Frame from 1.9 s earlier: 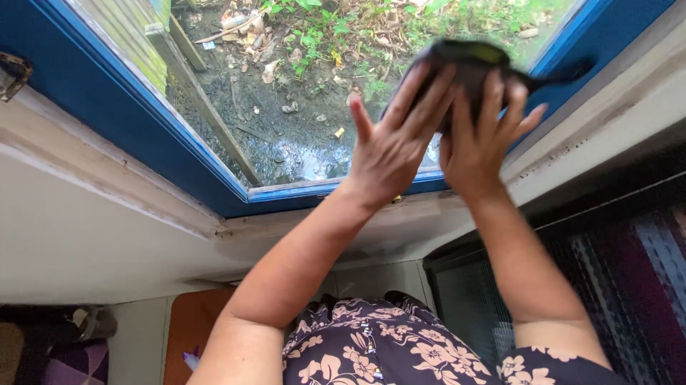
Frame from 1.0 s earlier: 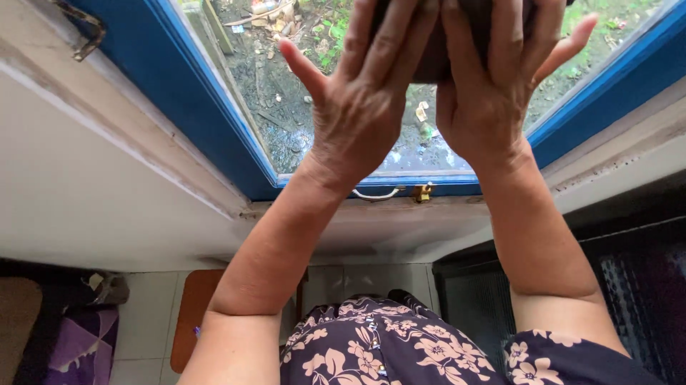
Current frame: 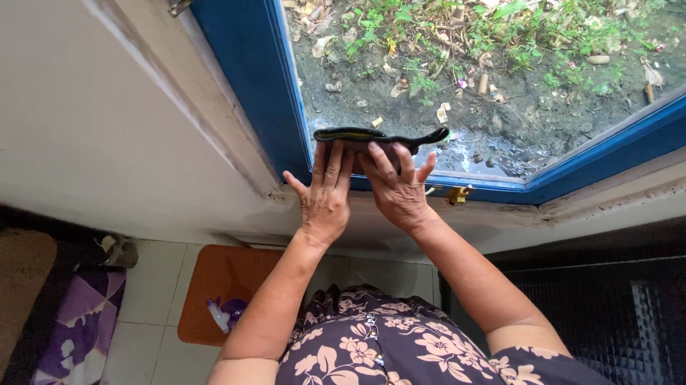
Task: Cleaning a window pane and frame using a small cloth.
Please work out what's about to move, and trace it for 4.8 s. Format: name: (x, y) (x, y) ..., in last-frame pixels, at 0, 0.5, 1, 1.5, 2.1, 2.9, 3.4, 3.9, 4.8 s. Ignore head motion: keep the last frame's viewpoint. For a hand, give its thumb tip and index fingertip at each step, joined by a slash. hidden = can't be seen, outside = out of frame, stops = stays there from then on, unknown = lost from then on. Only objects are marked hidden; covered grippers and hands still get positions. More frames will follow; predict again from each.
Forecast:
dark grey cleaning cloth: (367, 148) (387, 48) (358, 127) (373, 147) (464, 101) (484, 124) (536, 127) (496, 156) (368, 114)
left hand: (338, 182)/(348, 150) (341, 94)/(366, 51) (329, 165)/(339, 130) (348, 183)/(358, 148) (406, 144)/(440, 109) (425, 163)/(458, 129) (478, 156)/(512, 128) (453, 182)/(482, 153) (340, 158)/(351, 124)
right hand: (377, 172)/(365, 153) (403, 92)/(385, 52) (372, 156)/(359, 133) (388, 169)/(377, 148) (460, 137)/(457, 111) (476, 151)/(482, 129) (519, 147)/(530, 127) (486, 169)/(499, 154) (382, 139)/(375, 118)

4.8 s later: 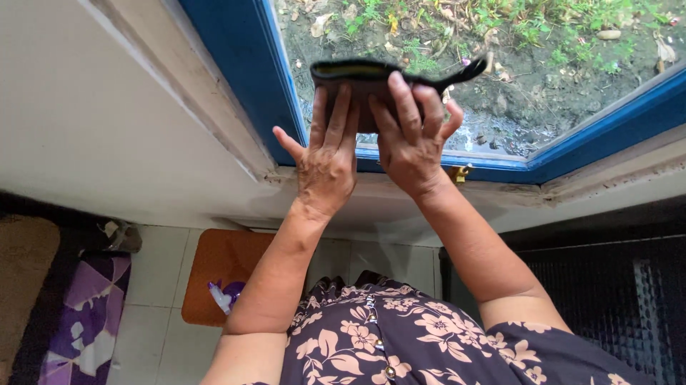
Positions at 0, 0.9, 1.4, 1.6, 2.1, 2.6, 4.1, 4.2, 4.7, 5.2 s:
dark grey cleaning cloth: (370, 93) (366, 74) (352, 136) (355, 121) (357, 76) (353, 129) (353, 128) (354, 128) (355, 132) (379, 147)
left hand: (342, 140)/(353, 104) (338, 123)/(350, 85) (330, 176)/(338, 143) (331, 164)/(340, 126) (327, 122)/(339, 83) (333, 168)/(339, 136) (330, 149)/(332, 143) (329, 148)/(331, 145) (344, 165)/(333, 151) (340, 133)/(336, 121)
right hand: (385, 118)/(377, 97) (388, 106)/(373, 77) (372, 156)/(358, 139) (376, 140)/(361, 119) (380, 105)/(366, 81) (372, 148)/(357, 133) (369, 162)/(365, 135) (374, 160)/(369, 140) (384, 160)/(380, 150) (419, 134)/(428, 113)

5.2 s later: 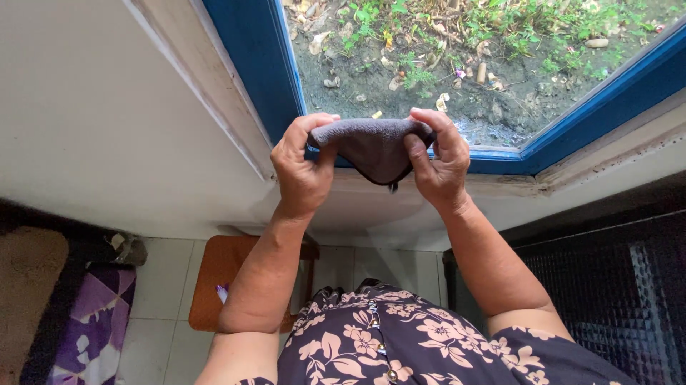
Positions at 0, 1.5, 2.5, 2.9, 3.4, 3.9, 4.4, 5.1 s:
dark grey cleaning cloth: (372, 147) (359, 32) (370, 13) (375, 26) (364, 102) outside (385, 28) outside
left hand: (334, 134)/(329, 122) (325, 29)/outside (330, 46)/(333, 7) (334, 58)/(336, 22) (334, 130)/(342, 99) (305, 1)/outside (337, 59)/outside (346, 97)/(333, 17)
right hand: (412, 134)/(418, 113) (410, 12)/outside (387, 50)/(371, 22) (385, 71)/(357, 34) (371, 132)/(355, 114) (392, 39)/outside (366, 86)/(331, 60) (390, 40)/outside

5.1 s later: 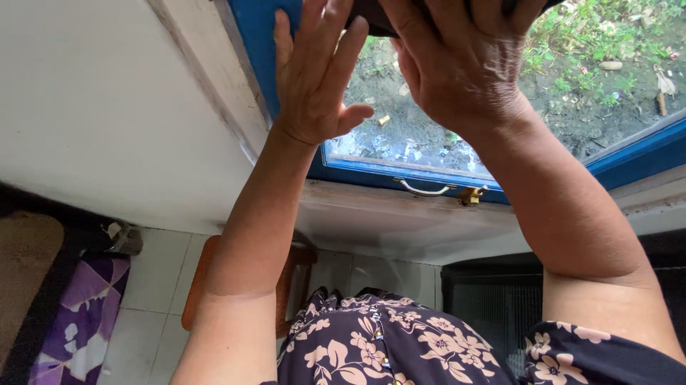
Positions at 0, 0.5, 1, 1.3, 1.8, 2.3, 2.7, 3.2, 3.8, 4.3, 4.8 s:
dark grey cleaning cloth: (429, 11) (407, 100) (499, 8) (429, 91) (440, 10) (401, 48) (422, 54) (524, 15) (529, 82) (605, 34) (523, 123)
left hand: (371, 107)/(366, 28) (384, 94)/(371, 10) (370, 108)/(358, 26) (371, 111)/(354, 25) (359, 31)/(376, 2) (344, 84)/(347, 52) (362, 85)/(369, 44) (418, 45)/(469, 7) (443, 101)/(476, 64) (501, 59)/(569, 22) (456, 149)/(482, 121)
right hand: (420, 54)/(392, 1) (396, 132)/(371, 113) (517, 44)/outside (412, 129)/(391, 108) (409, 62)/(374, 28) (381, 101)/(357, 76) (402, 102)/(378, 75) (489, 59)/outside (478, 119)/(467, 92) (552, 80)/(576, 23) (474, 150)/(482, 126)

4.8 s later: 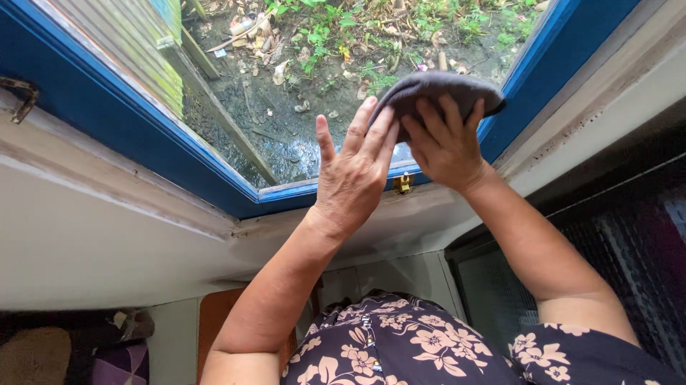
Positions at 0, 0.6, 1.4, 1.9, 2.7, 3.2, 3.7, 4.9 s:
dark grey cleaning cloth: (437, 105) (459, 12) (414, 41) (291, 41) (237, 52) (298, 131) (269, 37) (255, 45)
left hand: (379, 152)/(391, 119) (386, 75)/(420, 28) (342, 120)/(354, 79) (233, 125)/(236, 71) (219, 141)/(194, 101) (242, 126)/(207, 84) (254, 94)/(208, 39) (164, 72)/(153, 26)
right hand: (411, 140)/(408, 116) (439, 55)/outside (388, 99)/(380, 57) (307, 81)/(262, 37) (275, 74)/(216, 38) (302, 164)/(277, 148) (282, 76)/(238, 35) (254, 81)/(206, 53)

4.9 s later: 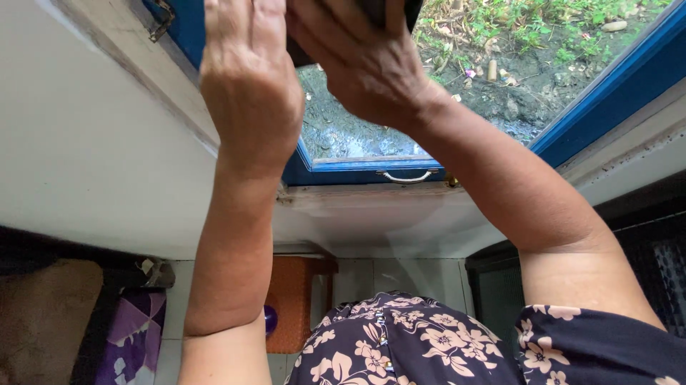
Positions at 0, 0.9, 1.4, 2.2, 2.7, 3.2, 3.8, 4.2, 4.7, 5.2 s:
dark grey cleaning cloth: (348, 21) (423, 12) (447, 96) (464, 106) (532, 31) (489, 95) (425, 106) (421, 28) (351, 119) (356, 37)
left hand: (266, 32)/outside (406, 36)/outside (434, 93)/(420, 20) (418, 91)/(407, 20) (414, 93)/(406, 19) (403, 107)/(404, 37) (405, 108)/(385, 40) (377, 97)/(335, 19) (339, 91)/(283, 19) (323, 98)/(276, 27)
right hand: (336, 58)/(301, 21) (436, 45)/outside (429, 130)/(414, 117) (444, 134)/(434, 108) (502, 78)/(522, 18) (458, 132)/(462, 101) (410, 134)/(392, 117) (408, 80)/(392, 39) (353, 145)/(320, 127) (340, 80)/(314, 43)

